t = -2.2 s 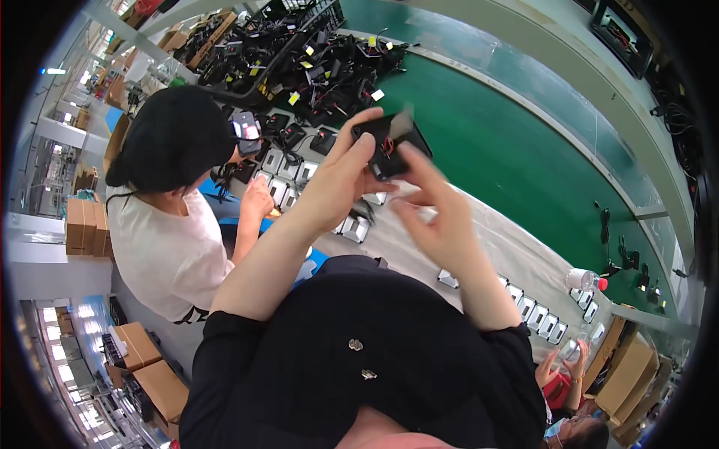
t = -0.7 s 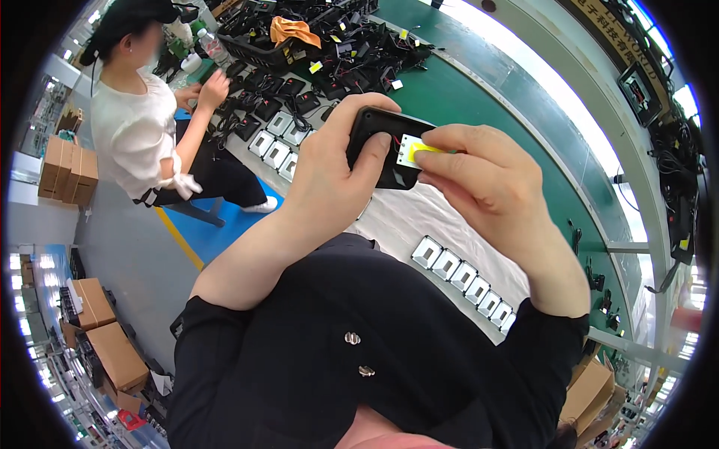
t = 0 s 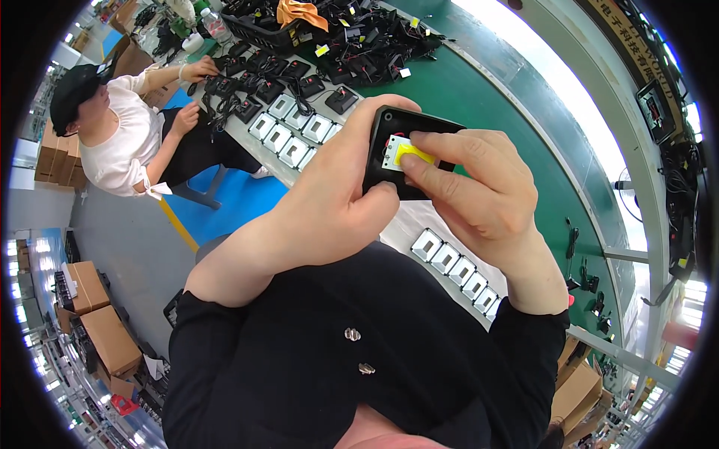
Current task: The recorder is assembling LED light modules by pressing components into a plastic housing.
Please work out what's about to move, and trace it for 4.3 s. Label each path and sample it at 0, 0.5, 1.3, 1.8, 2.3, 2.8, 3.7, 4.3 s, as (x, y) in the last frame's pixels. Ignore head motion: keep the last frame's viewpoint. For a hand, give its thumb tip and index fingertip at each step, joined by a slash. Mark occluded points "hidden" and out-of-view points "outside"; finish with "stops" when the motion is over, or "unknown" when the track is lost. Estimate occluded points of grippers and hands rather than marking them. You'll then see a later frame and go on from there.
black housing with wired LED chip: (411, 155) (408, 141) (424, 203) (427, 193) (426, 181) (411, 184) (398, 150) outside
left hand: (378, 184)/(410, 111) (408, 129)/(408, 96) (386, 235)/(422, 151) (389, 226)/(426, 142) (385, 217)/(419, 131) (391, 196)/(406, 124) (385, 143)/(391, 109) outside
right hand: (430, 187)/(419, 165) (463, 209)/(466, 185) (435, 239)/(431, 214) (437, 233)/(431, 205) (438, 220)/(431, 189) (424, 232)/(411, 191) (411, 160)/(406, 144) (371, 122)/(377, 119)

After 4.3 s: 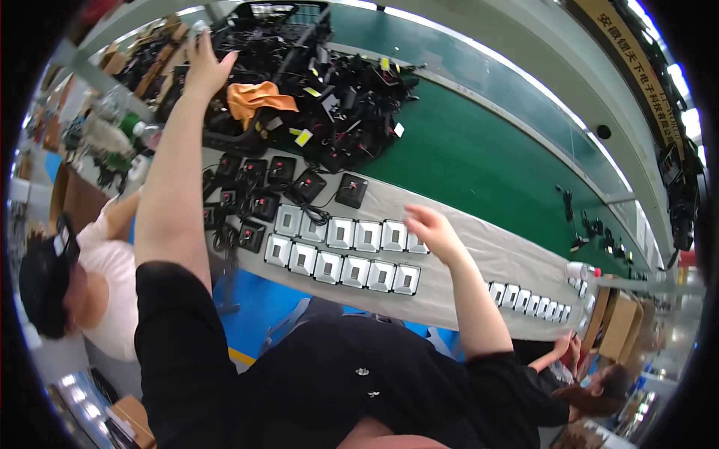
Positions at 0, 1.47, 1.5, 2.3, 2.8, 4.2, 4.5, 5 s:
black housing with wired LED chip: hidden (492, 269) (491, 273) (449, 304) (455, 303) (453, 305) (433, 281) (172, 53)
left hand: (231, 52)/(207, 29) (495, 283)/(494, 222) (492, 286)/(494, 224) (439, 319)/(471, 241) (442, 342)/(469, 259) (441, 321)/(458, 271) (428, 278)/(433, 255) (183, 51)/(174, 54)
right hand: (407, 219)/(405, 207) (538, 297)/(538, 289) (536, 304)/(536, 297) (466, 330)/(478, 330) (459, 321)/(459, 323) (442, 304)/(451, 265) (436, 278)/(440, 262) (405, 183)/(408, 170)

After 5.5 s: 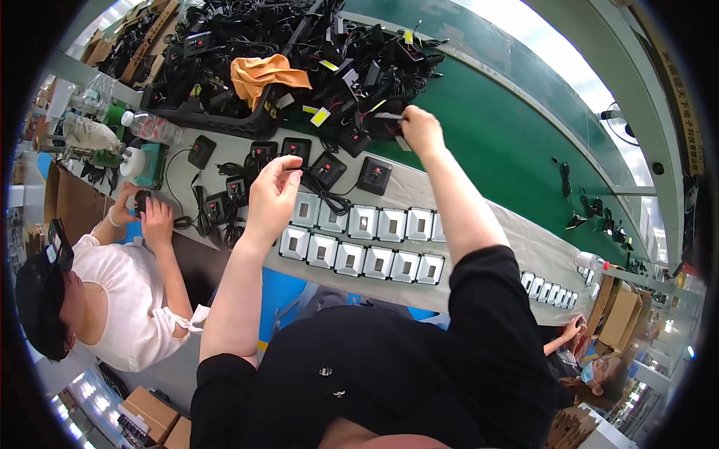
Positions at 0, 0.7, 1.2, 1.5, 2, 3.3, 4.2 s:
black housing with wired LED chip: (384, 126) (557, 251) (581, 311) (574, 322) (571, 332) (564, 372) (547, 275)
left hand: (298, 171)/(300, 160) (567, 241)/(564, 214) (572, 320)/(579, 266) (579, 325)/(583, 284) (546, 357)/(575, 301) (551, 388)/(580, 347) (537, 270)/(553, 252)
right hand: (409, 121)/(408, 118) (591, 268)/(602, 251) (599, 328)/(606, 333) (585, 346)/(600, 345) (571, 355)/(583, 357) (553, 378)/(567, 376) (550, 289)/(559, 257)

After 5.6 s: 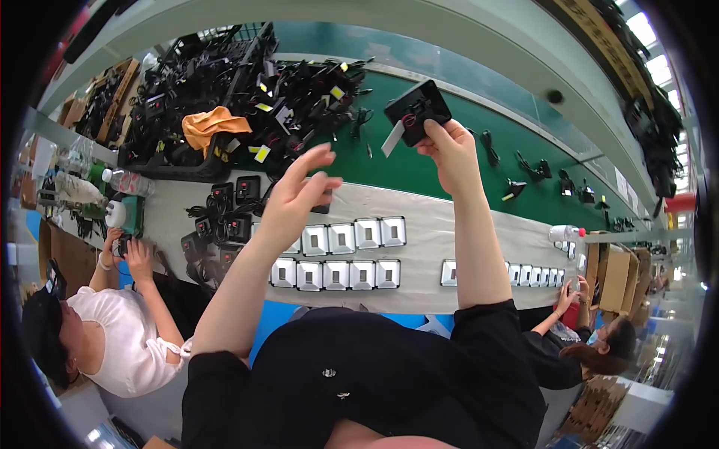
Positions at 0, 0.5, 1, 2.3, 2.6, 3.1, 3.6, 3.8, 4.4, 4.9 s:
black housing with wired LED chip: (418, 112) (499, 225) (507, 285) (488, 332) (499, 341) (499, 341) (498, 359) (484, 358) (459, 325) (175, 51)
left hand: (320, 176)/(326, 151) (490, 201)/(499, 180) (490, 273)/(500, 230) (476, 329)/(490, 284) (458, 390)/(508, 296) (459, 388)/(506, 302) (467, 403)/(506, 313) (463, 373)/(493, 319) (455, 336)/(473, 319) (191, 76)/(193, 48)
right hand: (427, 122)/(421, 124) (505, 274)/(550, 236) (549, 296)/(564, 299) (523, 343)/(523, 356) (518, 338)/(517, 356) (516, 339)/(508, 349) (521, 346)/(508, 360) (512, 358)/(500, 360) (462, 316)/(459, 306) (427, 246)/(420, 223)

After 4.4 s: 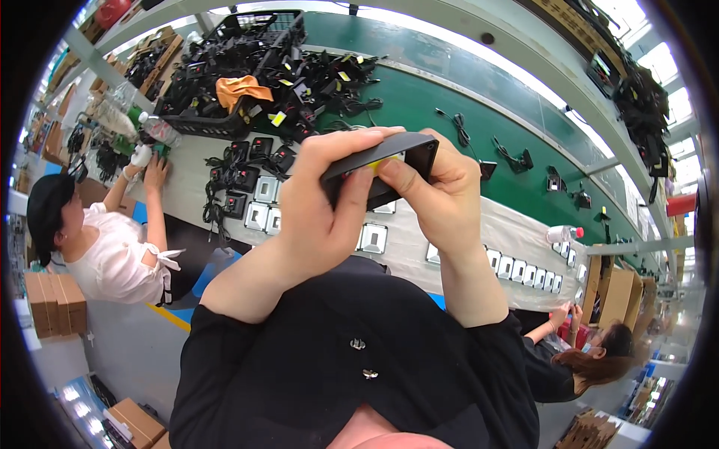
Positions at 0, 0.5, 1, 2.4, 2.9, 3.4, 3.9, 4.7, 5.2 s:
black housing with wired LED chip: (380, 171) (229, 22) hidden hidden hidden hidden hidden hidden hidden
black housing with wired LED chip: hidden hidden hidden (427, 150) (450, 190) (428, 177) (434, 182) (425, 158) (410, 159)
left hand: (372, 171)/(376, 138) (237, 40)/(242, 21) (245, 132)/(247, 125) (404, 125)/(431, 129) (443, 242)/(452, 129) (429, 228)/(417, 117) (418, 173)/(429, 133) (424, 150)/(437, 104) (406, 165)/(419, 102)
right hand: (388, 173)/(386, 167) (402, 191)/(399, 173) (364, 126)/(366, 106) (418, 251)/(421, 236) (487, 186)/(484, 172) (481, 190)/(482, 177) (487, 199)/(473, 170) (465, 203)/(475, 177) (442, 194)/(453, 163)

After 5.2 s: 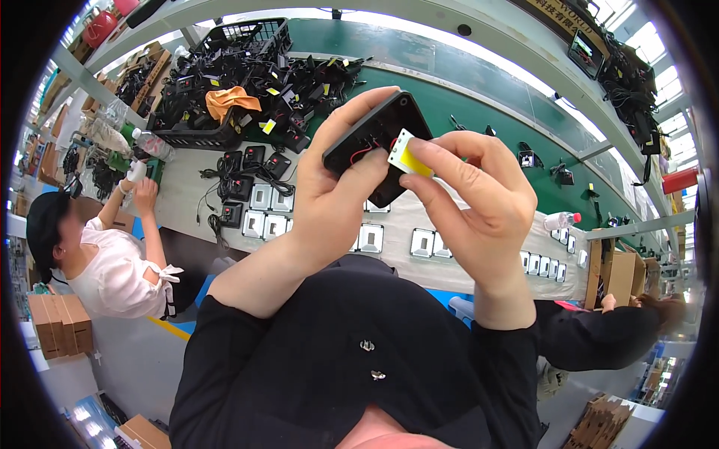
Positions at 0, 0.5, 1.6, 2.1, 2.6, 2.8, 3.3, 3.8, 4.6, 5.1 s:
black housing with wired LED chip: (379, 147) (376, 148) (392, 170) (367, 163) (363, 149) (359, 131) (191, 52) hidden hidden hidden
black housing with wired LED chip: (456, 142) (456, 142) (456, 142) (456, 142) (456, 142) (456, 142) (456, 142) (387, 99) (453, 139) (408, 146)
left hand: (376, 153)/(382, 92) (376, 178)/(379, 96) (380, 169)/(379, 123) (366, 163)/(350, 132) (354, 138)/(324, 121) (352, 128)/(338, 104) (202, 55)/(184, 41) (320, 158)/(322, 145) (412, 164)/(410, 115) (364, 131)/(385, 105)
right hand: (416, 178)/(419, 144) (387, 178)/(389, 147) (395, 166)/(392, 138) (384, 159)/(376, 137) (374, 142)/(371, 109) (404, 158)/(413, 105) (415, 170)/(420, 154) (409, 127)/(410, 129) (467, 164)/(454, 134) (444, 199)/(438, 178)

